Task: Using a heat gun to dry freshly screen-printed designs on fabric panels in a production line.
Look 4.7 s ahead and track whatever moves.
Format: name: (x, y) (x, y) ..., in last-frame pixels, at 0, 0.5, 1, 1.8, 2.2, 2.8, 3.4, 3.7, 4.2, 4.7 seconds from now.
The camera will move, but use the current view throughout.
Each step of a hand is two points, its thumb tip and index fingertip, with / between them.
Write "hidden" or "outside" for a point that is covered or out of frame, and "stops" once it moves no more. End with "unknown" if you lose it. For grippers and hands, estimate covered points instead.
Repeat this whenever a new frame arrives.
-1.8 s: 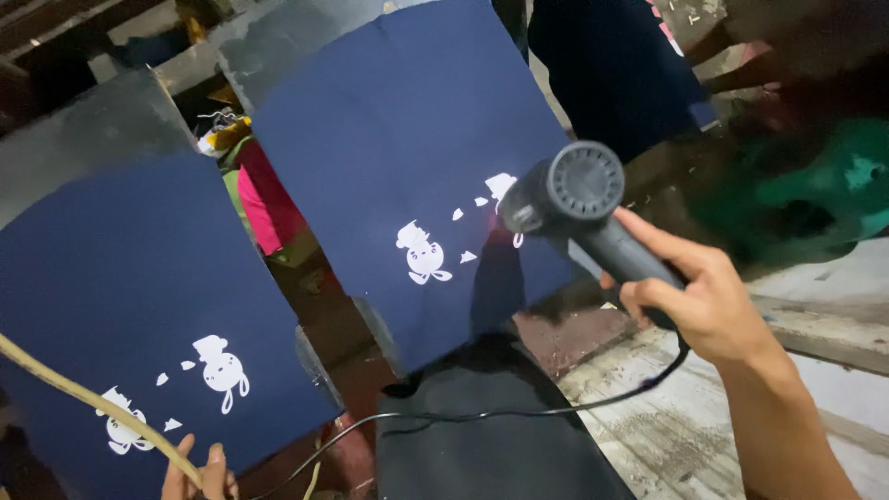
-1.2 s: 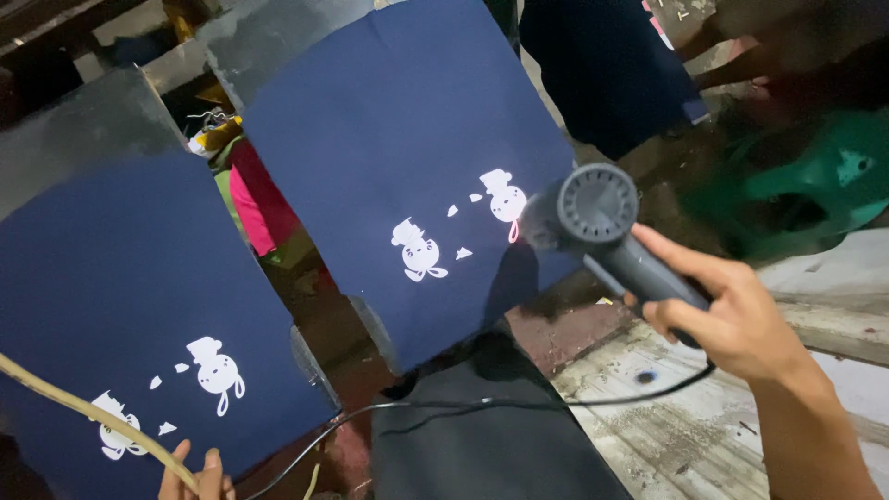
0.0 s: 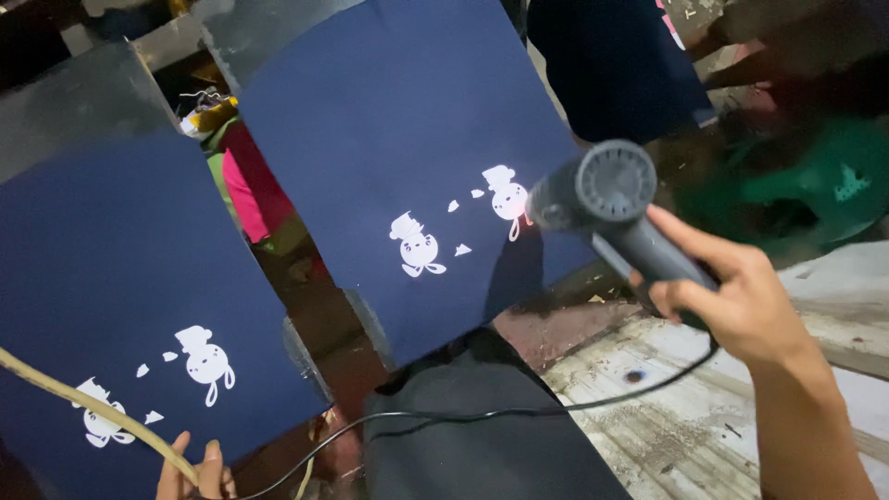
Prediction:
dark gray heat gun: (615, 217) (630, 219) (476, 200) (420, 237) (376, 265) (332, 268) (344, 285) (342, 285) (353, 278) (396, 314)
yellow power cable: (94, 404) (103, 426) outside outside outside outside (5, 367) (16, 368) (18, 366) (35, 365)
left hand: (215, 448)/(187, 432) (212, 458)/(182, 442) outside outside outside outside outside outside outside outside
right hand: (661, 295)/(644, 202) (682, 296)/(657, 209) (543, 255)/(501, 183) (487, 252)/(461, 254) (469, 348)/(400, 241) (412, 355)/(354, 250) (424, 379)/(367, 267) (412, 389)/(365, 274) (422, 380)/(374, 264) (469, 419)/(423, 302)

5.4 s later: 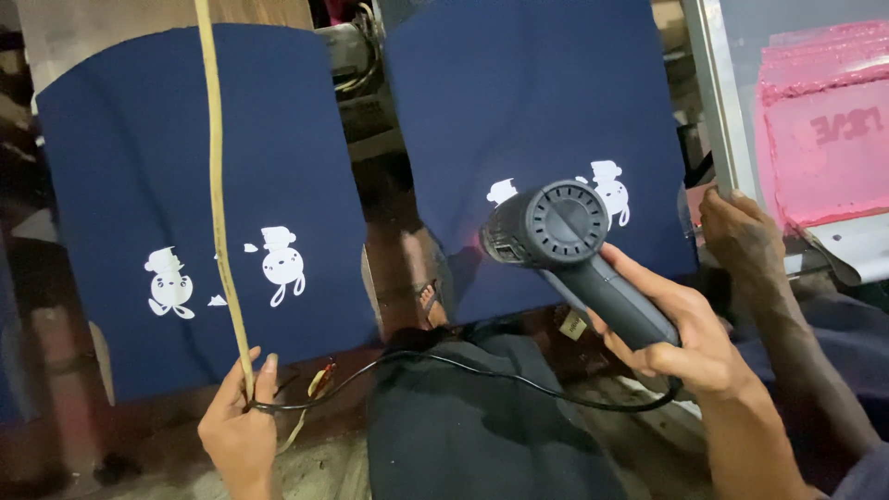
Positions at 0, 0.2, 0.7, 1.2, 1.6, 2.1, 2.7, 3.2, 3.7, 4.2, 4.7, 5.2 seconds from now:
dark gray heat gun: (572, 256) (615, 265) (627, 247) (634, 213) (588, 175) (670, 261) (667, 249) (664, 197) (670, 170) (696, 184) (699, 169) (735, 157)
yellow power cable: (217, 201) (216, 205) (228, 194) (219, 188) (221, 169) (228, 148) (240, 144) (223, 132) (220, 126) (232, 127) (241, 128) (244, 123)
left hand: (272, 362)/(257, 350) (270, 366)/(257, 353) (273, 359)/(259, 346) (276, 352)/(261, 340) (280, 348)/(266, 338) (298, 330)/(286, 318) (301, 327)/(288, 314) (287, 335)/(271, 322) (290, 335)/(273, 324) (298, 337)/(283, 325) (320, 335)/(302, 324) (327, 337)/(309, 326)
right hand: (643, 364)/(596, 245) (691, 375)/(647, 260) (699, 368)/(663, 238) (678, 335)/(666, 210) (628, 287)/(614, 172) (728, 383)/(701, 261) (714, 375)/(700, 246) (699, 315)/(695, 196) (696, 286)/(700, 167) (725, 300)/(726, 185) (726, 277)/(727, 164) (761, 267)/(763, 153)

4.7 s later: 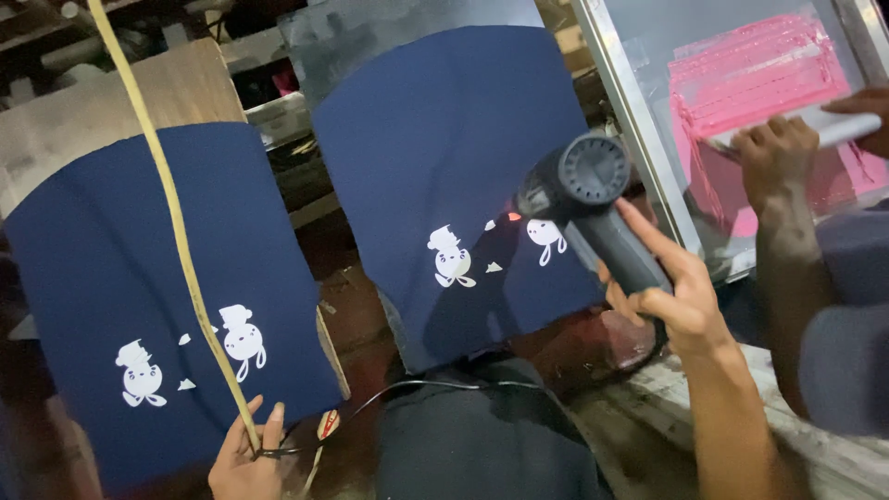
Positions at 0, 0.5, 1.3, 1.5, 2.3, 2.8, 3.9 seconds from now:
dark gray heat gun: (592, 206) (625, 188) (633, 226) (620, 224) (644, 251) (642, 259) (609, 178)
yellow power cable: (178, 226) (179, 221) (188, 217) (190, 217) (202, 232) (205, 241) (169, 268)
left hand: (279, 407)/(262, 398) (286, 408)/(269, 399) (297, 405)/(278, 395) (299, 405)/(280, 393) (304, 414)/(285, 401) (300, 417)/(282, 403) (282, 450)/(264, 440)
right hand: (633, 305)/(617, 196) (666, 289)/(650, 180) (689, 329)/(665, 220) (667, 329)/(648, 221) (689, 358)/(673, 246) (693, 370)/(671, 253) (653, 273)/(636, 165)

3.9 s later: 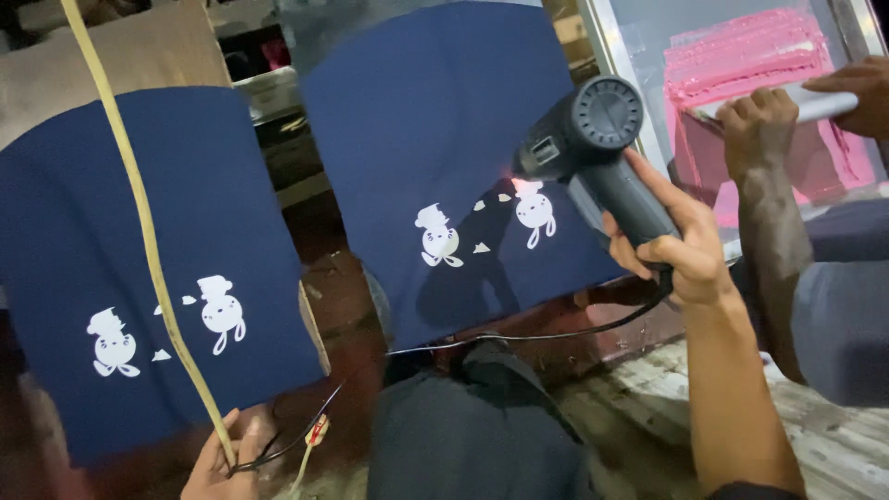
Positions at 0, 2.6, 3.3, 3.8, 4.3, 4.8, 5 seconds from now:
dark gray heat gun: (600, 156) (401, 241) (409, 227) (426, 260) (430, 284) (452, 294) (449, 307)
yellow power cable: (147, 233) hidden (168, 232) (176, 238) (163, 240) (171, 237) (156, 240)
right hand: (639, 253)/(628, 144) (444, 343)/(433, 242) (443, 332)/(436, 226) (468, 356)/(451, 250) (476, 384)/(463, 280) (496, 398)/(488, 292) (493, 406)/(481, 304)

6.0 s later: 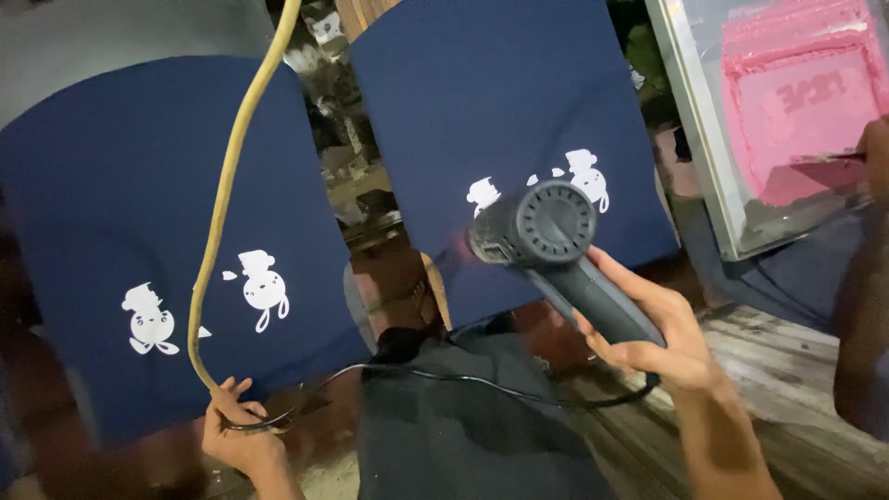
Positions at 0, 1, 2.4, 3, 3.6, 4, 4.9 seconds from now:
dark gray heat gun: (557, 253) (636, 210) (662, 171) (698, 130) (707, 132) (718, 144) (710, 187)
yellow power cable: (222, 199) (208, 193) (267, 153) (279, 148) (270, 145) (276, 149) (273, 157)
left hand: (214, 388)/(237, 380) (209, 389)/(236, 382) (277, 368)/(298, 362) stops
right hand: (615, 354)/(594, 253) (674, 322)/(672, 213) (700, 264)/(689, 160) (717, 233)/(727, 131) (725, 234)/(734, 135) (734, 245)/(740, 146) (742, 290)/(739, 189)

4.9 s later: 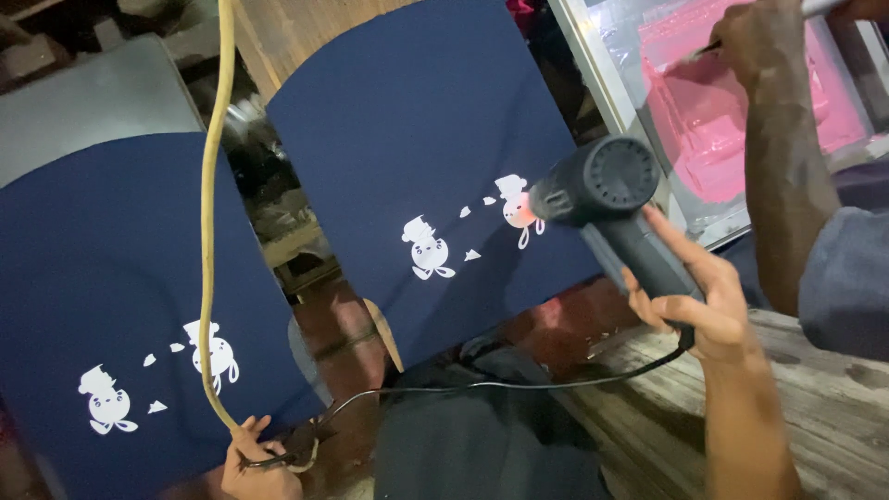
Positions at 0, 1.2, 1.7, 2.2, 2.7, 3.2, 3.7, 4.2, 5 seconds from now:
dark gray heat gun: (615, 208) (625, 234) (630, 231) (635, 210) (468, 208) (512, 183) (368, 274) (372, 278) (330, 283)
yellow power cable: (207, 222) (205, 226) (199, 230) (206, 233) (248, 230) (226, 227) (270, 218) (122, 238) (220, 232)
left hand: (231, 426)/(258, 419) (230, 427)/(259, 420) (228, 427)/(258, 420) (232, 429)/(257, 419) (244, 426)/(264, 415) (140, 497)/(159, 482) (118, 479)/(134, 470) (101, 483)/(136, 469) (137, 476)/(156, 466)
right hand: (658, 311)/(645, 207) (668, 341)/(659, 235) (673, 334)/(665, 228) (673, 306)/(667, 206) (543, 290)/(500, 196) (583, 326)/(547, 248) (398, 329)/(385, 286) (393, 319)/(394, 318) (359, 324)/(371, 340)

